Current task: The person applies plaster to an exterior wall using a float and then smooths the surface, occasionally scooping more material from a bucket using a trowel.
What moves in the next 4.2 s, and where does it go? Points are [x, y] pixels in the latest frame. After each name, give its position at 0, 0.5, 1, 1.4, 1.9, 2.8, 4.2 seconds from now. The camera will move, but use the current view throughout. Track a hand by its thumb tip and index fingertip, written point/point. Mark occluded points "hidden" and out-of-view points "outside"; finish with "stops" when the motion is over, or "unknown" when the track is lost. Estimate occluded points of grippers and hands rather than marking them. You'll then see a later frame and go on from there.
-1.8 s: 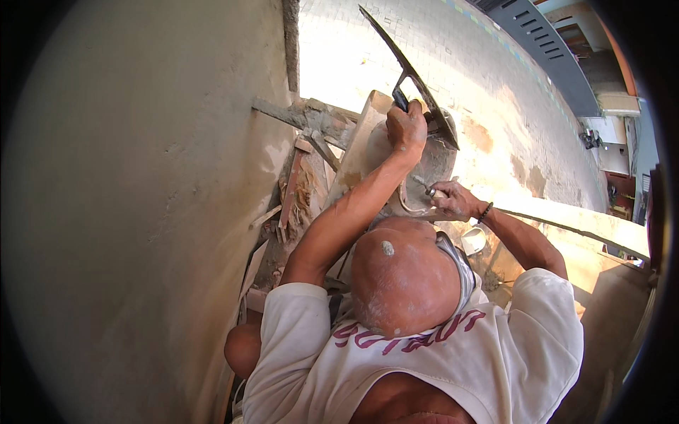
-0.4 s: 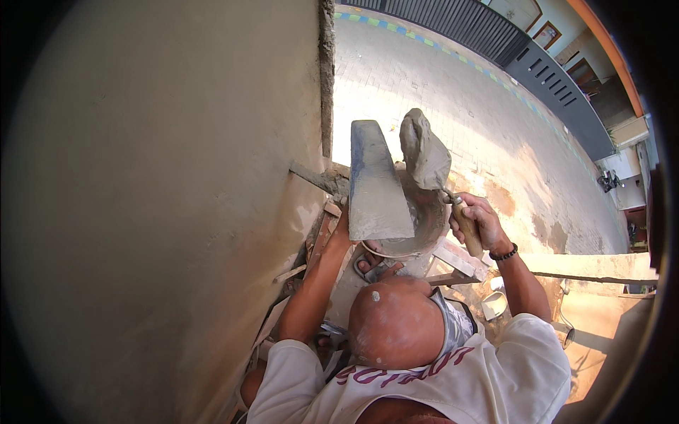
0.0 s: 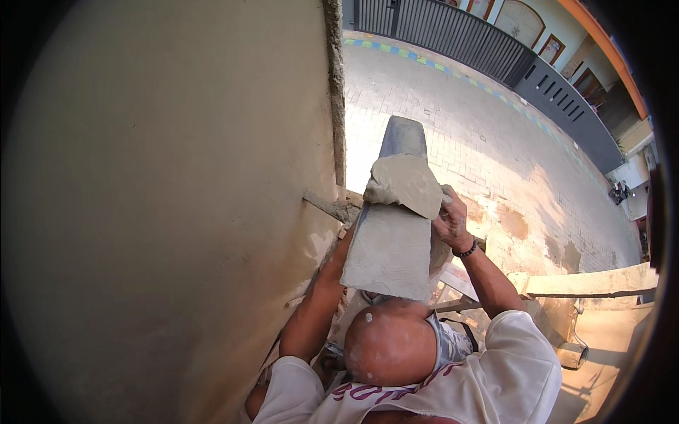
rectangular steel plastering float: [395, 210] [378, 195] [399, 176] [393, 116] outside hidden hidden
wooden-handled scooping trowel: [420, 193] [444, 205] [443, 226] hidden hidden [448, 237] [448, 237]
left hand: [363, 219]/[383, 215] [355, 209]/[378, 201] [367, 182]/[391, 174] [349, 126]/[387, 134] outside outside outside
right hand: [426, 212]/[427, 191] [442, 214]/[442, 197] [441, 246]/[441, 230] [447, 176]/[426, 163] [461, 5]/outside unknown

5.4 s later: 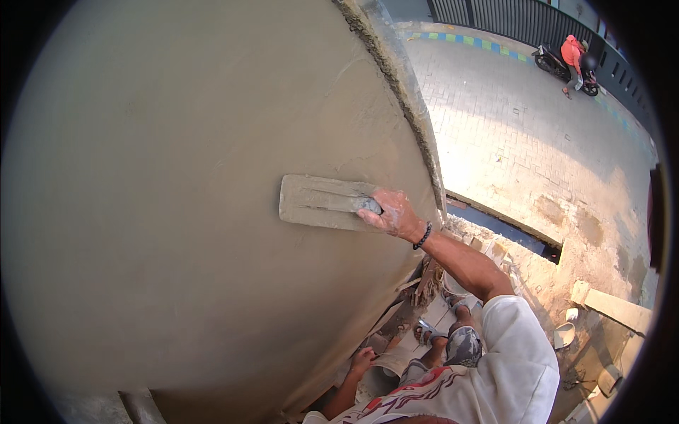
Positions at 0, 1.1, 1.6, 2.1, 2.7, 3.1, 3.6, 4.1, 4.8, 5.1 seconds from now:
rectangular steel plastering float: [337, 204] [422, 167] [412, 128] [356, 235] [383, 103] [298, 300] [360, 135] [275, 268] [311, 153] [181, 296]
left hand: [371, 351]/[371, 348] [378, 357]/[377, 356] [375, 346]/[374, 345] [369, 346]/[369, 344] [376, 349]/[375, 345] [363, 358]/[363, 353] [363, 362]/[362, 357] [364, 358]/[364, 354] stops
right hand: [363, 205]/[376, 195] [428, 172]/[434, 171] [428, 134]/[428, 135] [375, 232]/[380, 226] [395, 112]/[403, 117] [315, 305]/[326, 297] [376, 135]/[382, 150] [297, 282]/[312, 271] [328, 139]/[329, 161] [211, 310]/[235, 295]

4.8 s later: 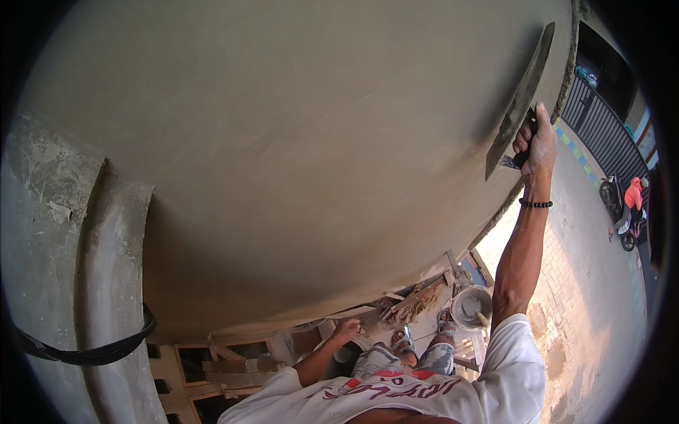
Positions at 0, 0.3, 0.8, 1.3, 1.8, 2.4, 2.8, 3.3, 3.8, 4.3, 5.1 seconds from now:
rectangular steel plastering float: [521, 103] [344, 103] [312, 226] [546, 63] [318, 187] [556, 109] [444, 96] [542, 72] [541, 79] [434, 58] [565, 15]
left hand: [359, 326]/[359, 322] [358, 326]/[359, 322] [349, 319]/[349, 315] [347, 324]/[346, 320] [345, 316]/[345, 312] [363, 319]/[361, 314] [379, 318]/[377, 314] [371, 320]/[369, 315] [382, 297]/[381, 292] [372, 311]/[369, 306] [387, 305]/[384, 299]
right hand: [541, 104]/[527, 116] [386, 136]/[416, 143] [346, 236]/[365, 229] [555, 74]/[548, 88] [341, 217]/[359, 218] [570, 112]/[559, 122] [479, 126]/[492, 131] [554, 83]/[555, 100] [555, 89]/[551, 110] [475, 92]/[497, 99] [576, 23]/[577, 42]

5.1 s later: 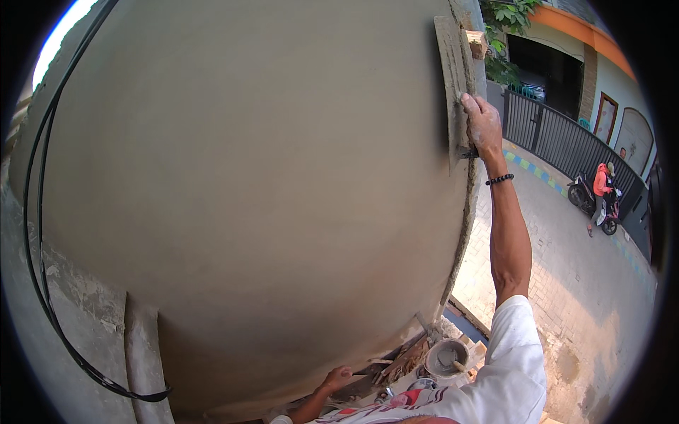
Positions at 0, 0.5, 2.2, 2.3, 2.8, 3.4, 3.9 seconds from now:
rectangular steel plastering float: [455, 90] [342, 243] [431, 175] [391, 230] [407, 282] [419, 263] [408, 302]
left hand: [351, 373]/[349, 369] [354, 359]/[351, 353] [351, 386]/[350, 381] [348, 389]/[347, 385] [349, 386]/[349, 380] [390, 354]/[392, 347] [399, 358]/[402, 352]
right hand: [464, 95]/[471, 112] [364, 250]/[379, 248] [437, 190]/[443, 193] [401, 246]/[411, 246] [411, 287]/[408, 294] [423, 273]/[426, 274] [416, 301]/[410, 305]

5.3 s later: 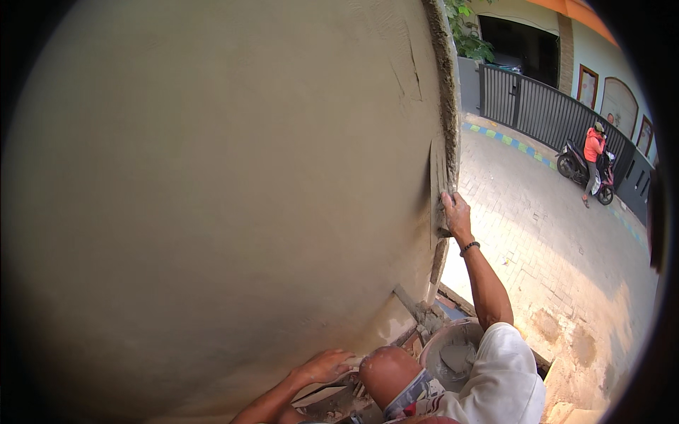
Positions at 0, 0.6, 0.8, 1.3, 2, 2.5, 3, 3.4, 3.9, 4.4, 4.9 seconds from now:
rectangular steel plastering float: [439, 194] [369, 120] [319, 196] [326, 88] outside [305, 47] [145, 206] outside [240, 161] [159, 170] outside
left hand: [349, 370]/[352, 359] [354, 369]/[356, 358] [351, 366]/[352, 356] [338, 367]/[339, 358] [360, 354]/[363, 342] [375, 339]/[376, 326] [382, 337]/[386, 323] [369, 338]/[373, 324] [378, 344]/[382, 330] [374, 332]/[377, 319] [376, 337]/[380, 323]
right hand: [442, 193]/[448, 203] [392, 129]/[405, 140] [362, 182]/[375, 183] [356, 94]/[371, 106] outside/[413, 12] [317, 38]/[342, 60] [174, 185]/[212, 165] outside [275, 165]/[310, 153] [192, 167]/[232, 138] outside

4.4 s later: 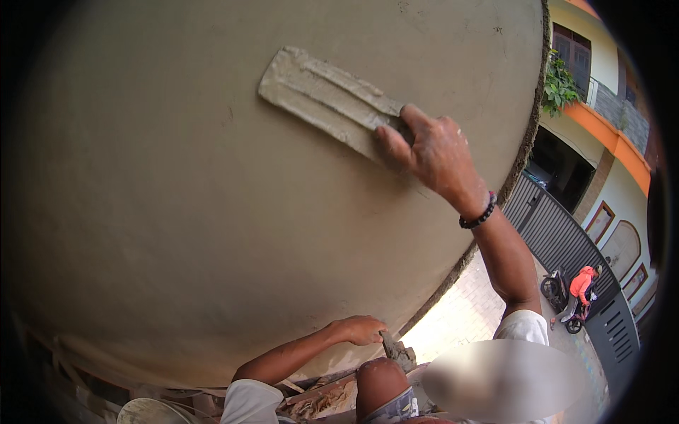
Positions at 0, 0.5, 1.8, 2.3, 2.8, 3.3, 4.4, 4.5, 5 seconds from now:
rectangular steel plastering float: [339, 108] [527, 64] [335, 173] [348, 243] [529, 144] [343, 272] [401, 200] [366, 252] [463, 229]
left hand: [380, 341]/[383, 331] [379, 346]/[384, 337] [382, 343]/[385, 334] [381, 346]/[382, 337] [347, 362]/[350, 352] [326, 363]/[326, 353] [339, 380]/[345, 371] [338, 380]/[344, 370] [332, 373]/[335, 361]
right hand: [385, 129]/[414, 132] [534, 52]/[531, 65] [378, 185]/[390, 183] [367, 244]/[388, 241] [529, 126]/[525, 138] [351, 285]/[365, 285] [420, 220]/[430, 222] [379, 266]/[392, 266] [463, 239]/[462, 251]

